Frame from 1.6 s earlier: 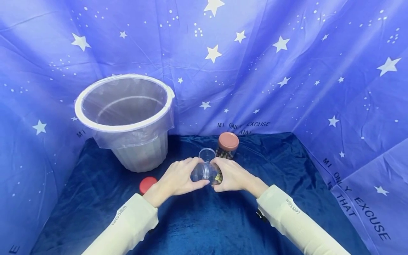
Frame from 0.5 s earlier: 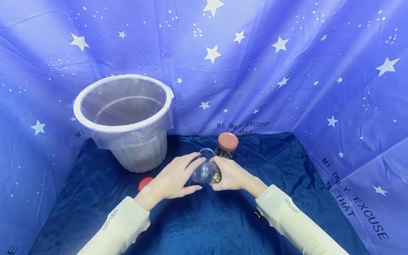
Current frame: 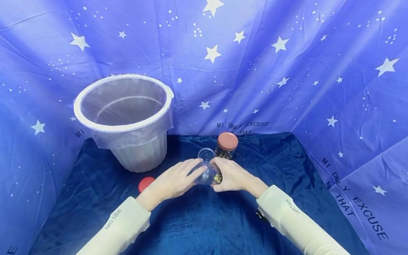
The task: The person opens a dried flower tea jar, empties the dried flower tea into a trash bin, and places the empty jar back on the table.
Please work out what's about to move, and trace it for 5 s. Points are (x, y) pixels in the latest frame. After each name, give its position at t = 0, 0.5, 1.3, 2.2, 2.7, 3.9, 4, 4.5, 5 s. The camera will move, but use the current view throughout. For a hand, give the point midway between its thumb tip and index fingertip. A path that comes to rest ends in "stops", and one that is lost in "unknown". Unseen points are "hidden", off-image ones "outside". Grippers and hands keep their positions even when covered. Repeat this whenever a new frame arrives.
clear round jar lid: (201, 173) (200, 174) (200, 172) (193, 166) (188, 163) (172, 163) (172, 165) (174, 173) (173, 173)
left hand: (207, 176) (207, 176) (209, 172) (201, 165) (196, 162) (178, 162) (179, 163) (181, 174) (179, 176)

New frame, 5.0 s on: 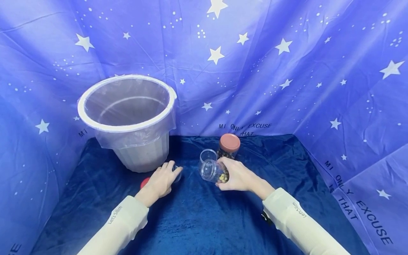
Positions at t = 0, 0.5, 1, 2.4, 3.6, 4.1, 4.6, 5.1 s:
clear plastic flower tea jar: (214, 171) (215, 172) (215, 173) (215, 173) (217, 169) (218, 166) (223, 159) (222, 157)
clear round jar lid: (175, 174) (174, 175) (173, 178) (171, 180) stops
left hand: (181, 177) (180, 177) (179, 181) (179, 180) (179, 179) (181, 176) (180, 172) (160, 178)
right hand: (222, 175) (222, 176) (222, 176) (223, 176) (224, 173) (224, 171) (227, 164) (227, 162)

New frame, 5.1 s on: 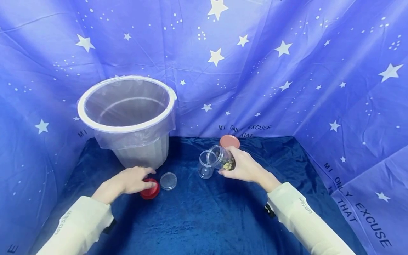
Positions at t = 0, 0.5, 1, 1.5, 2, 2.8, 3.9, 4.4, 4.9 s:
clear plastic flower tea jar: (221, 158) (221, 156) (220, 154) (221, 155) (221, 155) (220, 158) (216, 148) (216, 138) (212, 125)
left hand: (159, 179) (118, 167) (95, 139) (76, 116) (64, 102) (84, 102) unknown
right hand: (226, 163) (227, 161) (226, 158) (227, 160) (227, 161) (226, 162) (220, 152) (221, 142) (220, 128)

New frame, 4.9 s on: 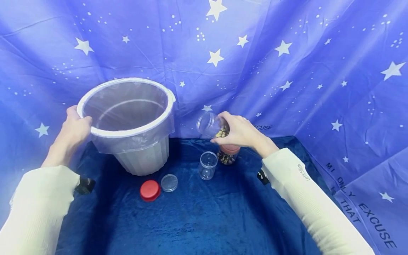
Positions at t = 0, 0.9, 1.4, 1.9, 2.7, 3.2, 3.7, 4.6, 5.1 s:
clear plastic flower tea jar: (212, 126) (199, 108) (191, 95) (176, 86) (162, 96) (157, 99) stops
right hand: (220, 129) (212, 111) (204, 98) (189, 88) (175, 94) (172, 96) (172, 93) (171, 93) (175, 93)

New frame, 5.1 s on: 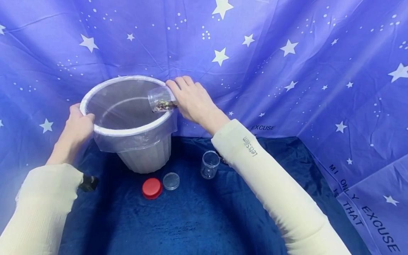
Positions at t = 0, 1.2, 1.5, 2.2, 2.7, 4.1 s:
right hand: (179, 91) (175, 90) (174, 90) (175, 91) (178, 90) (170, 87)

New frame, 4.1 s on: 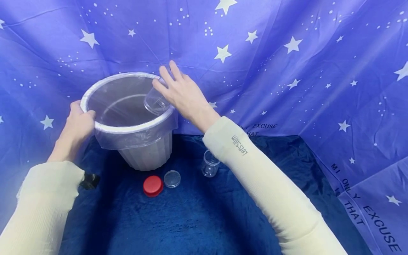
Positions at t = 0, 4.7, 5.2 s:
clear plastic flower tea jar: (160, 98) (225, 85) (232, 90)
right hand: (172, 84) (233, 88) (239, 94)

